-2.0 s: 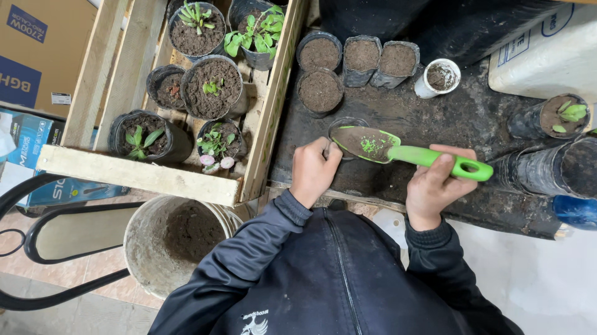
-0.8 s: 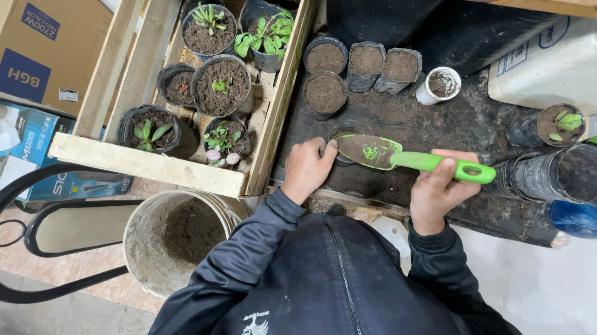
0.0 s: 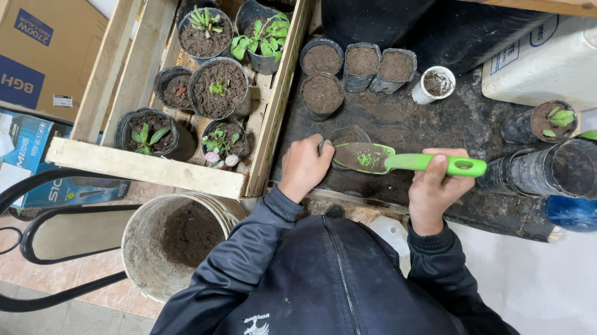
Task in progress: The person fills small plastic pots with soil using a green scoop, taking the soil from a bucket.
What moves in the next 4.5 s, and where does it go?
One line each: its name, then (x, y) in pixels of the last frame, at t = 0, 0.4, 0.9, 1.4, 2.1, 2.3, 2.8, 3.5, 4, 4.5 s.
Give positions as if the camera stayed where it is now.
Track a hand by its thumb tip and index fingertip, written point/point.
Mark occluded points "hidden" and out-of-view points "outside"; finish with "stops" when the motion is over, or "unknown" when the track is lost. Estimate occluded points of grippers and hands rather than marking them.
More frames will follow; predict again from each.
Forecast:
left hand: (328, 143)/(318, 161) (329, 150)/(323, 167) (326, 144)/(320, 159) (335, 154)/(327, 172) (331, 160)/(331, 175) (330, 146)/(322, 165) (337, 154)/(330, 172) (335, 150)/(329, 165) (338, 142)/(328, 162) (340, 157)/(338, 173)

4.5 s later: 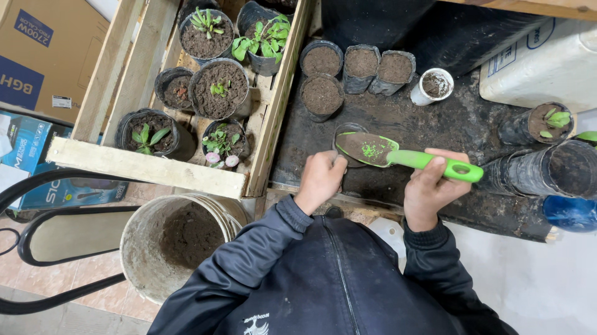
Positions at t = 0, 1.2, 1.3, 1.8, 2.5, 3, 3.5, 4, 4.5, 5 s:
green garden scoop: (400, 156) (394, 162) (395, 159) (396, 163) (396, 163) (390, 166) (390, 165) (392, 162) (399, 157) (430, 159)
left hand: (340, 158)/(339, 174) (327, 144)/(322, 163) (326, 147)/(325, 167) (329, 145)/(321, 168) (336, 153)/(329, 172) (336, 159)/(337, 177) (326, 143)/(323, 163) (330, 155)/(331, 174) (326, 148)/(323, 168) (335, 155)/(323, 177)
right hand: (444, 155)/(427, 153) (437, 158)/(422, 156) (437, 158)/(421, 156) (439, 161)/(425, 159) (436, 165)/(424, 162) (425, 166)/(421, 163) (428, 161)/(414, 157) (428, 159)/(418, 158) (442, 155)/(429, 152) (489, 164)/(472, 158)

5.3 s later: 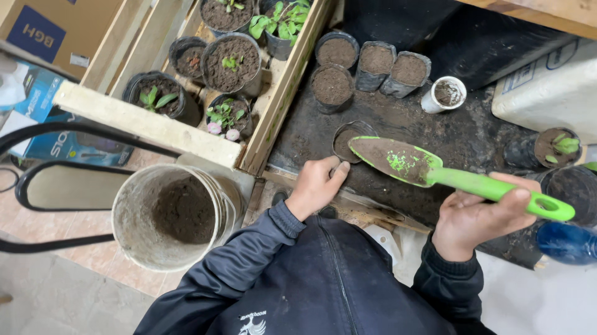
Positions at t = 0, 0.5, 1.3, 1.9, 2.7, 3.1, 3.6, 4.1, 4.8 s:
green garden scoop: (446, 176) (319, 224) (213, 222) (212, 234) (211, 217) (210, 208) (213, 210) (212, 214) (212, 216)
left hand: (346, 163)/(327, 179) (251, 216)/(255, 211) (165, 237)/(156, 234) (161, 244)/(154, 237) (205, 195)/(208, 191) (181, 202)/(188, 199) (171, 209)/(177, 203) (169, 217)/(174, 208) (181, 218)/(183, 209)
right hand: (526, 194)/(493, 184) (365, 234)/(355, 226) (216, 224)/(217, 222) (216, 232)/(224, 232) (226, 214)/(218, 210) (230, 205)/(222, 200) (234, 208)/(226, 201) (234, 212)/(229, 205) (231, 214)/(227, 207)

